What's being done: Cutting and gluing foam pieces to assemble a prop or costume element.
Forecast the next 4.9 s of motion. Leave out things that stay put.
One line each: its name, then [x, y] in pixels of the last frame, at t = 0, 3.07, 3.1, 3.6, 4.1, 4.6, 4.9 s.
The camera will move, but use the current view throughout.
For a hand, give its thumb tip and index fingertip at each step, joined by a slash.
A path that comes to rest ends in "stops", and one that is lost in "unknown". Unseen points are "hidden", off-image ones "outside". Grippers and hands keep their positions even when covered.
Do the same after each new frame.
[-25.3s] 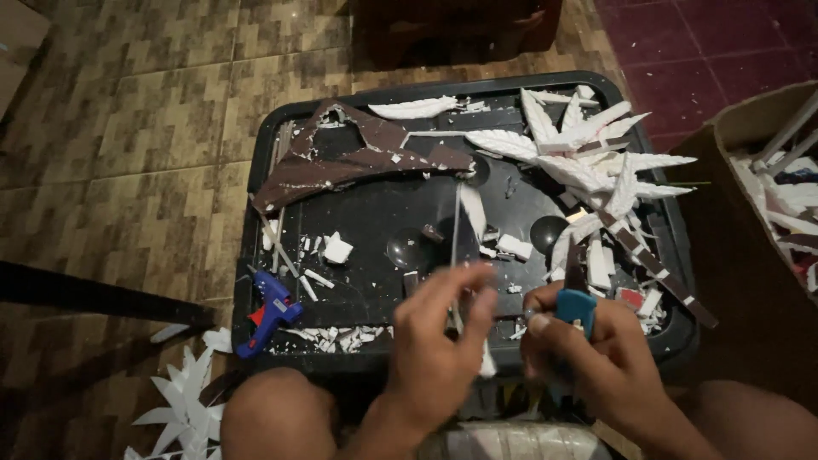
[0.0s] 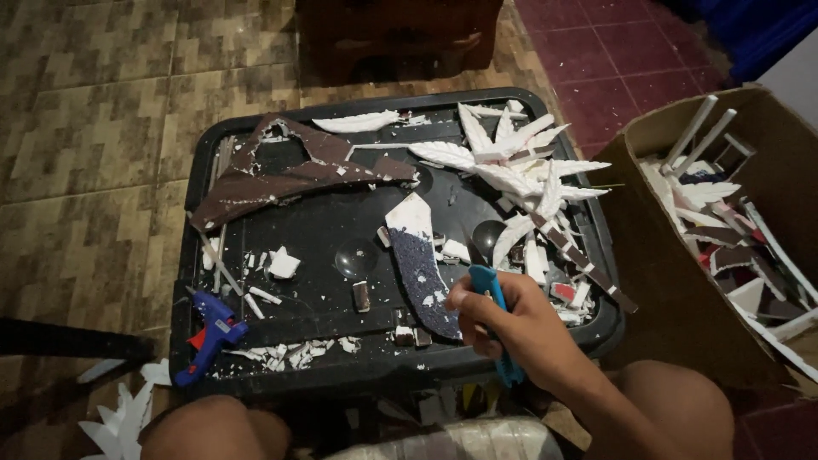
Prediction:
utility knife with teal handle: [489, 298] [486, 295] [486, 295] [494, 281] [532, 263] [491, 286] [471, 289]
right hand: [459, 298]/[449, 309] [451, 299]/[449, 308] [451, 299]/[449, 308] [461, 285]/[459, 294] [503, 262]/[497, 268] [464, 290]/[464, 301] [447, 301]/[445, 303]

